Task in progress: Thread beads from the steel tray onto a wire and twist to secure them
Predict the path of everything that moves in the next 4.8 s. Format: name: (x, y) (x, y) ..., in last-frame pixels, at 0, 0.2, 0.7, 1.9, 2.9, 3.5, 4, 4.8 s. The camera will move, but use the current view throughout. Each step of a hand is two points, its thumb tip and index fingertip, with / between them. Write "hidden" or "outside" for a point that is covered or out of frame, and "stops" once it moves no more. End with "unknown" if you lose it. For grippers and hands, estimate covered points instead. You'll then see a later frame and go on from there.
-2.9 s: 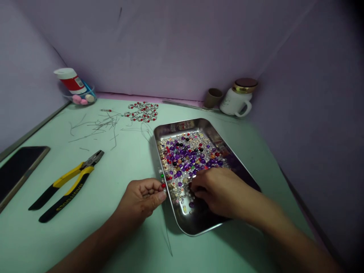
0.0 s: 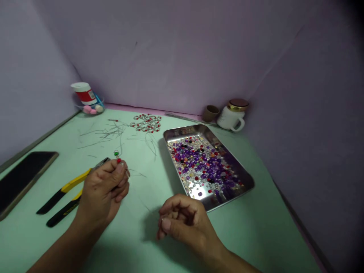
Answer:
thin wire with red and green beads: (124, 168) (124, 171) (128, 175) (128, 175) (127, 175) (127, 174) (144, 194) (165, 216)
small clear bead: (161, 220) (156, 225) (158, 223) (157, 224) (158, 222) hidden hidden (167, 231)
left hand: (130, 167)/(124, 175) (128, 165)/(120, 174) (131, 168)/(125, 174) (130, 170)/(126, 178) (129, 170)/(125, 178) (131, 169)/(126, 175) (148, 182)/(142, 190) (171, 209)/(162, 219)
right hand: (158, 227)/(160, 218) (157, 227)/(156, 220) (160, 224)/(157, 217) (160, 225)/(157, 216) (160, 224)/(158, 218) (161, 219)/(161, 212) (157, 237)/(151, 235) (174, 232)/(164, 219)

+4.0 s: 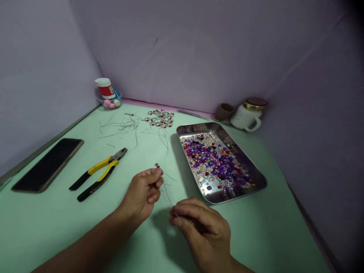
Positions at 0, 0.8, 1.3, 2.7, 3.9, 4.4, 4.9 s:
thin wire with red and green beads: (162, 180) (180, 201) (185, 200) (181, 196) (191, 202) stops
small clear bead: hidden (182, 214) (185, 201) hidden hidden hidden hidden
left hand: (164, 170)/(159, 177) (186, 195)/(176, 204) (188, 195)/(184, 207) (187, 196)/(180, 201) (192, 206)/(184, 210) (192, 210)/(183, 213) (191, 208)/(181, 208)
right hand: (174, 217)/(171, 212) (188, 216)/(179, 204) (192, 204)/(187, 207) (189, 212)/(182, 218) (187, 204)/(193, 199) (184, 208)/(195, 200) (182, 219)/(192, 199)

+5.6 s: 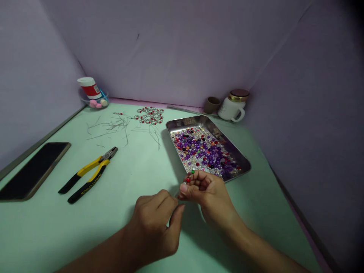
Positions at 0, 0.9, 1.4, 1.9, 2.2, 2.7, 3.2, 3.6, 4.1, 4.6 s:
thin wire with red and green beads: (185, 187) (186, 192) (192, 182) (185, 186) (184, 188) (181, 196) (180, 197) (179, 196) (183, 200) (176, 191)
left hand: (178, 207)/(179, 215) (178, 201)/(164, 201) (168, 191)/(171, 197) (175, 224)/(183, 218) (174, 196)/(177, 185) (176, 209)/(177, 212) (178, 208)/(175, 212) (178, 204)/(173, 207) (181, 214)/(179, 215) (180, 198)/(173, 200)
right hand: (178, 188)/(188, 184) (176, 200)/(186, 191) (185, 185)/(193, 180) (178, 185)/(187, 184) (175, 193)/(185, 185) (171, 207)/(183, 194) (168, 209)/(182, 195) (178, 185)/(181, 185) (178, 185)/(186, 196) (172, 206)/(177, 196)

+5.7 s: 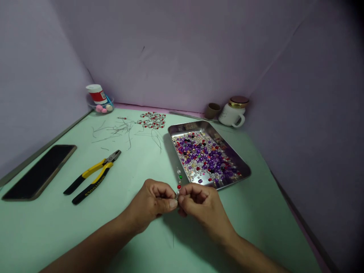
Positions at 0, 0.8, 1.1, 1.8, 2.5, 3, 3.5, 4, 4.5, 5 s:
thin wire with red and green beads: (179, 193) (177, 193) (174, 195) (176, 211) (178, 191) (178, 193) (180, 195) (182, 194) (179, 190) (183, 196)
left hand: (182, 202)/(173, 208) (178, 204)/(168, 203) (174, 209)/(166, 210) (170, 222)/(172, 227) (177, 195)/(170, 198) (173, 201)/(173, 198) (175, 203)/(176, 201) (182, 207)/(172, 209) (181, 198)/(174, 200) (183, 204)/(177, 209)
right hand: (178, 201)/(179, 201) (178, 197)/(178, 203) (180, 201)/(176, 206) (190, 212)/(183, 217) (185, 215)/(176, 220) (175, 191)/(180, 190) (174, 192)/(184, 193) (176, 192)/(186, 195) (189, 176)/(185, 181) (183, 181)/(190, 189)

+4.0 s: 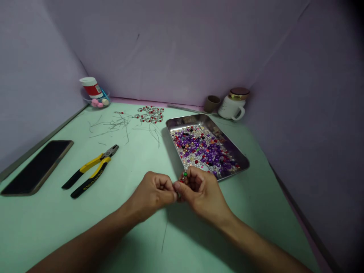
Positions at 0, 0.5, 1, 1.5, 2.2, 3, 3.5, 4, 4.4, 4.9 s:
left hand: (179, 198)/(170, 201) (178, 190)/(171, 192) (180, 196)/(174, 201) (179, 193)/(172, 198) (177, 197)/(171, 199) (177, 191)/(170, 196) (172, 195)/(168, 198) (172, 194)/(169, 205) (173, 191)/(172, 202) (176, 193)/(174, 201)
right hand: (174, 184)/(183, 187) (186, 168)/(183, 173) (180, 173)/(187, 181) (181, 176)/(181, 169) (179, 185)/(183, 165) (179, 179)/(182, 163) (169, 192)/(175, 188) (172, 189)/(179, 190) (175, 186)/(182, 187) (178, 188)/(182, 190)

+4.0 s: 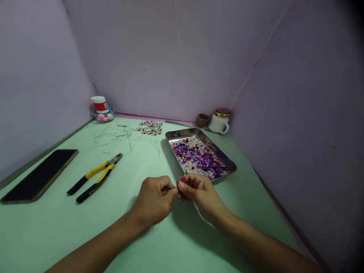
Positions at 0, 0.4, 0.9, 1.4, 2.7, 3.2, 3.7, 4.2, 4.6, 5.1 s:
left hand: (175, 191)/(173, 200) (175, 189)/(175, 199) (179, 189)/(177, 196) (181, 188)/(174, 193) (174, 197)/(168, 195) (173, 196)/(166, 195) (174, 195)/(167, 196) (175, 195)/(178, 198) (176, 192)/(175, 194) (181, 198)/(175, 198)
right hand: (176, 184)/(181, 187) (178, 180)/(184, 184) (181, 181)/(184, 185) (182, 181)/(184, 185) (178, 194)/(180, 192) (177, 193)/(178, 190) (176, 188)/(180, 188) (179, 184)/(183, 187) stops

